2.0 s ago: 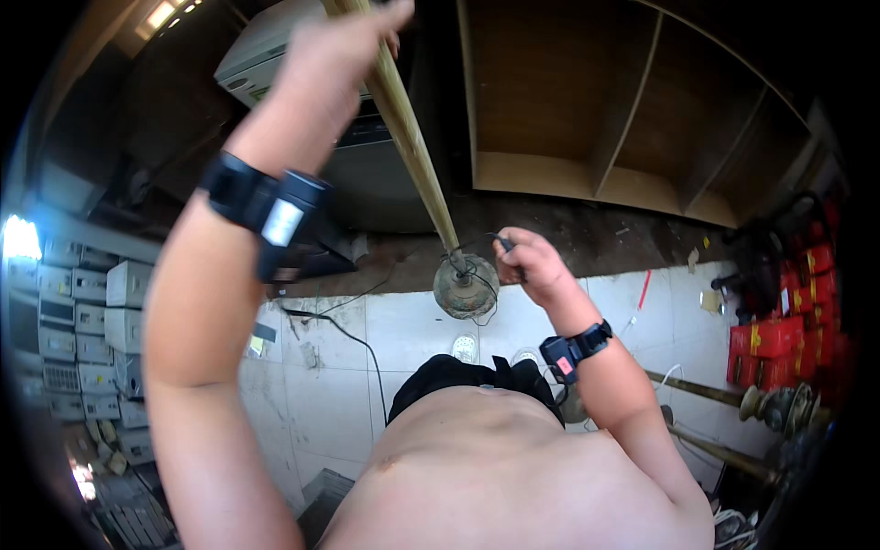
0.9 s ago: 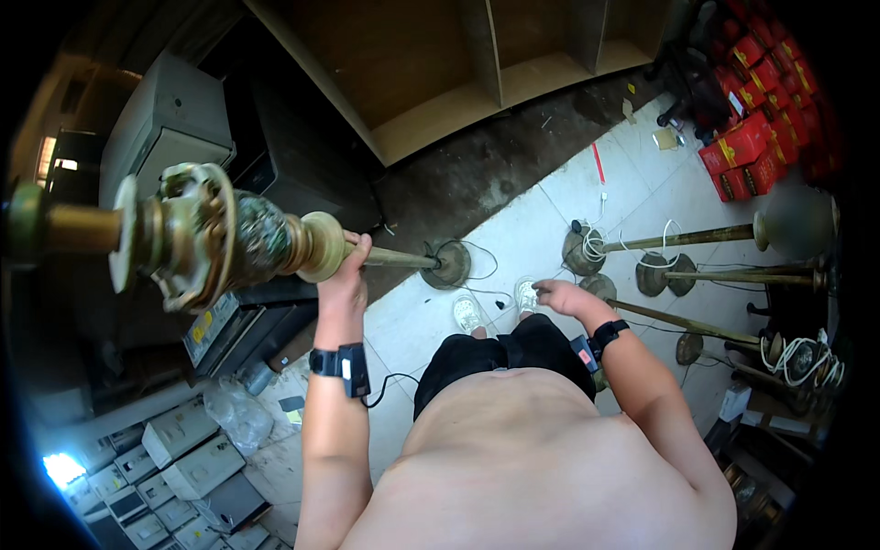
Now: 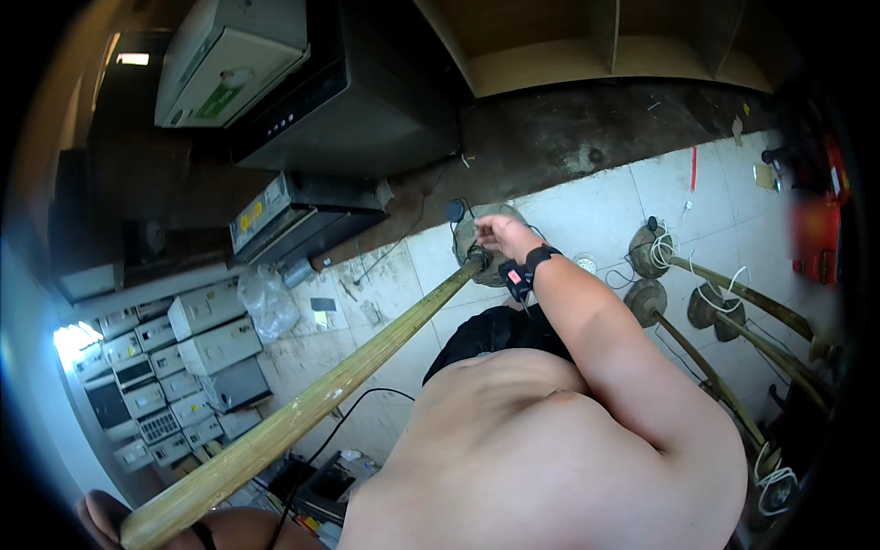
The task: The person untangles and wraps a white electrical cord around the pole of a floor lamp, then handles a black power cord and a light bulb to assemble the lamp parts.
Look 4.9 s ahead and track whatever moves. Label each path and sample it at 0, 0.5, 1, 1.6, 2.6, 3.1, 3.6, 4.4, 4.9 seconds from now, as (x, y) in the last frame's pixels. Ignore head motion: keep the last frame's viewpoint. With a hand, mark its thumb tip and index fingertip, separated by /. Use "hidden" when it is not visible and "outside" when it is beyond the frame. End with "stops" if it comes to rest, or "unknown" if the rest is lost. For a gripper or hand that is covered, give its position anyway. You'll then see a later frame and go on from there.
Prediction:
brass floor lamp: (339, 351) (329, 392) (275, 318) (326, 247) (371, 239) (366, 246) (370, 258) (389, 255) (413, 254)
black power cord with foot switch: (457, 212) (442, 253) (454, 251) (512, 236) (539, 227) (541, 246) (550, 277) (570, 302) (622, 289)
right hand: (478, 221)/(475, 226) (465, 249)/(463, 255) (530, 225)/(521, 241) (565, 237)/(548, 243) (574, 235)/(561, 246) (575, 261)/(562, 273) (590, 310)/(581, 318) (602, 342)/(595, 345) (637, 305)/(624, 311)

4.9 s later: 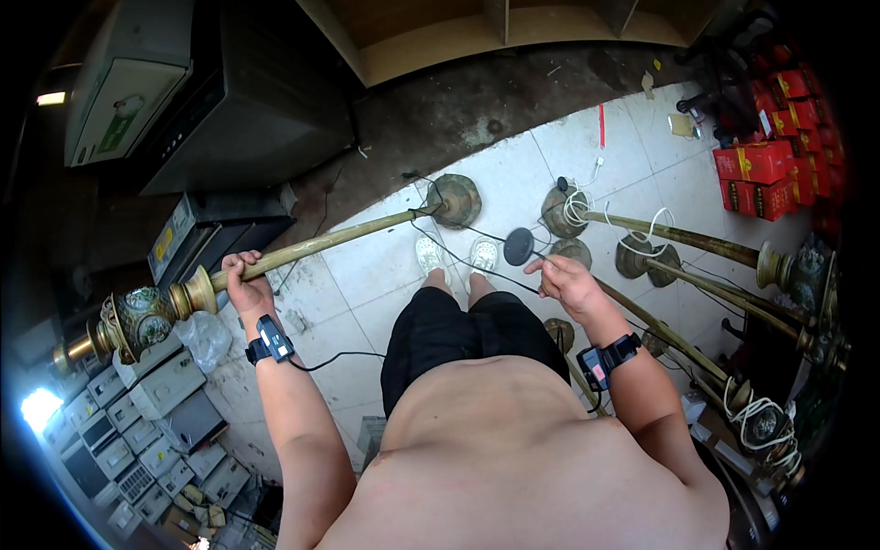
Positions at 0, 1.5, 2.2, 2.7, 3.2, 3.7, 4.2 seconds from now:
brass floor lamp: (303, 249) (348, 277) (367, 271) (329, 273) (320, 266) (321, 265) (301, 261)
black power cord with foot switch: (518, 247) (457, 215) (473, 226) (423, 220) (476, 286) hidden hidden
left hand: (240, 264)/(237, 264) (267, 329)/(260, 330) (274, 324)/(267, 324) (281, 306)/(276, 297) (285, 280)/(277, 272) (289, 273)/(278, 266) (272, 264)/(259, 260)
right hand: (543, 262)/(530, 272) (460, 224)/(467, 223) (479, 229)/(477, 237) (464, 262)/(454, 257) (727, 302)/(709, 209) unknown

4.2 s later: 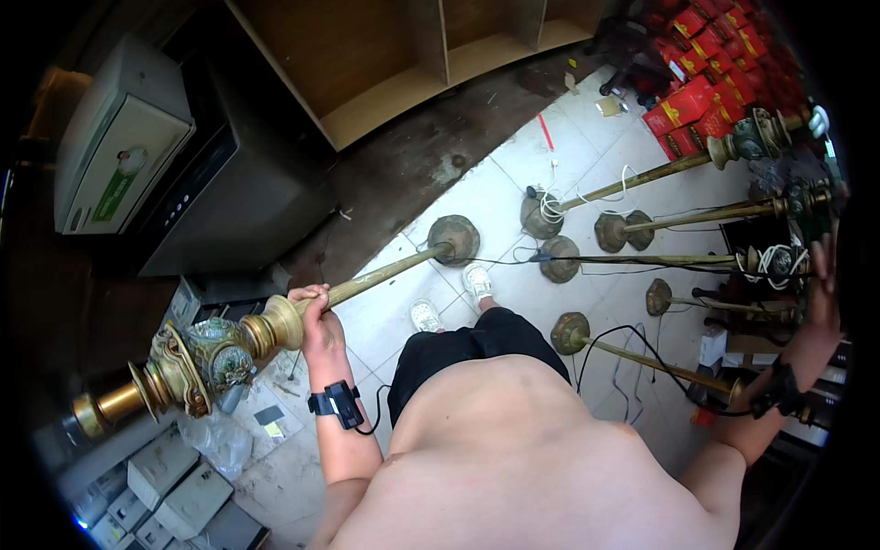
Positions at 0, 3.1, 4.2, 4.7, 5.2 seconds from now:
brass floor lamp: (355, 286) (372, 269) hidden (371, 268) (366, 249)
black power cord with foot switch: hidden (478, 243) (465, 240) (462, 237) (446, 228)
left hand: (324, 296)/(309, 295) (256, 249)/(263, 254) unknown

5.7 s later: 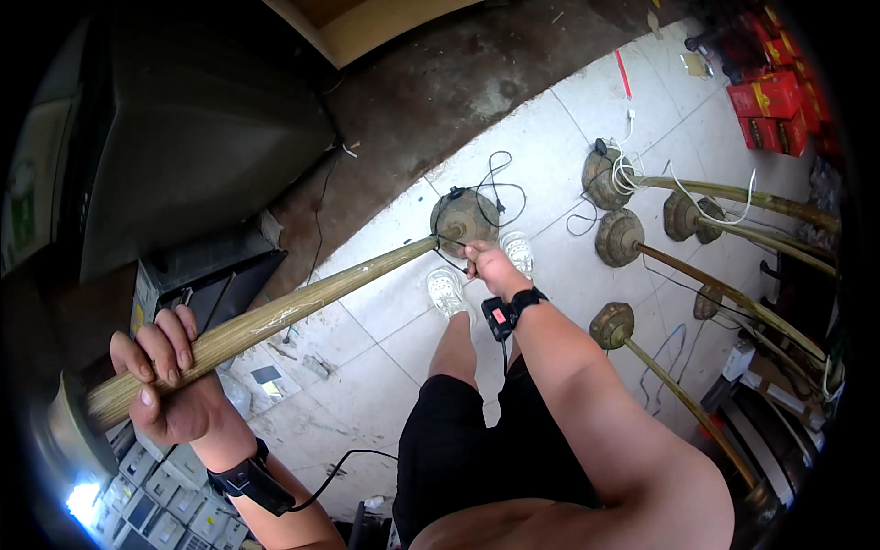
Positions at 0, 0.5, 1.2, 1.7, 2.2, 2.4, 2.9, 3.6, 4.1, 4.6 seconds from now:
brass floor lamp: (289, 309) (268, 305) (278, 301) (316, 297) (323, 287) (322, 293) (312, 293) (311, 292) (318, 306) (327, 305)
black power cord with foot switch: (455, 195) (433, 203) (429, 208) (436, 200) (453, 206) (426, 225) (441, 233) (436, 231) (442, 230) (450, 230)
left hand: (147, 397)/(147, 376) (140, 380)/(144, 363) (138, 388)/(140, 372) (161, 407)/(151, 360) (302, 292)/(299, 278) (305, 294)/(305, 282) (302, 292)/(302, 280) (366, 271)/(363, 274) (444, 235)/(433, 224) (450, 236)/(449, 245)
right hand: (464, 248)/(459, 256) (465, 258)/(457, 267) (490, 245)/(478, 248) (485, 243)/(477, 248) (483, 286)/(473, 285) (485, 317)/(474, 316) (490, 295)/(480, 301) (490, 298)/(469, 294) (480, 309)/(461, 305) (503, 294)/(482, 291)

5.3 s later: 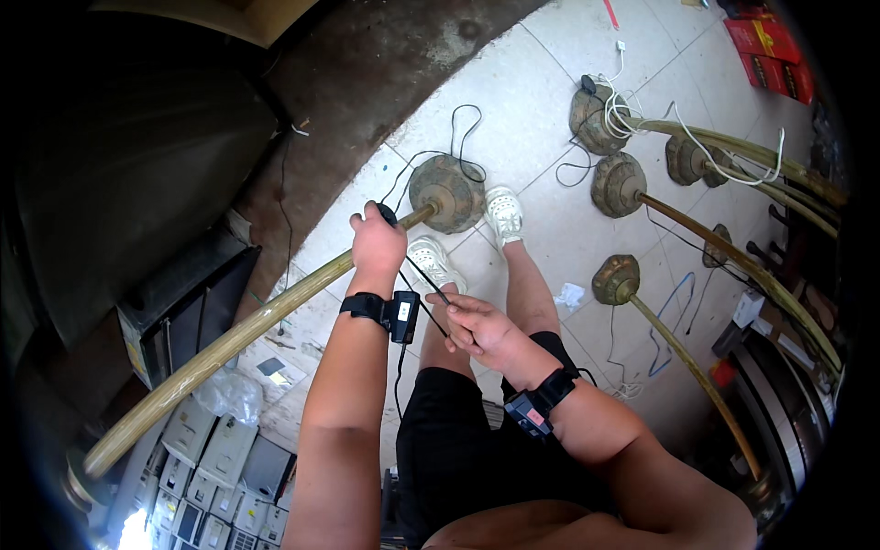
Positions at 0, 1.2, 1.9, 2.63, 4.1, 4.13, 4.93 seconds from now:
brass floor lamp: (282, 307) (264, 312) (285, 290) (281, 313) outside outside outside
black power cord with foot switch: (388, 216) (423, 258) (408, 214) (459, 275) outside outside hidden
left hand: (394, 225)/(367, 211) (425, 274)/(412, 251) (383, 284)/(386, 282) (264, 297)/(275, 293) (241, 445)/(247, 432) (240, 446)/(247, 433) (233, 406)/(238, 402)
right hand: (452, 307)/(430, 303) (469, 290)/(445, 288) (470, 330)/(454, 322) (564, 413)/(534, 394) unknown

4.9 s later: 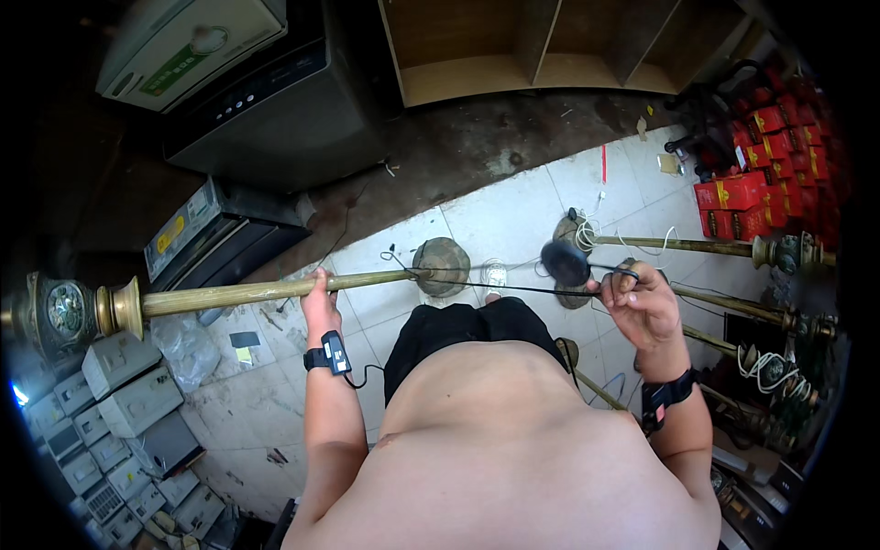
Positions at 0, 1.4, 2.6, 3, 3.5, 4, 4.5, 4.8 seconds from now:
brass floor lamp: (282, 289) (286, 274) (382, 318) stops
black power cord with foot switch: (564, 264) (532, 301) (505, 304) (482, 314) (426, 310) (513, 295) (515, 330) (546, 300)
left hand: (322, 268)/(321, 271) (334, 270)/(330, 270) (414, 280)/(418, 283) (429, 316)/(432, 313) (450, 335)/(457, 336) (407, 285)/(428, 281) (420, 281)/(423, 284) (525, 285)/(527, 289)
right hand: (637, 302)/(618, 284) (548, 284)/(543, 287) (560, 315)/(526, 288) (531, 302)/(514, 302) (427, 301)/(427, 311) (569, 304)/(560, 321) (679, 319)/(665, 331) (651, 283)/(638, 282)

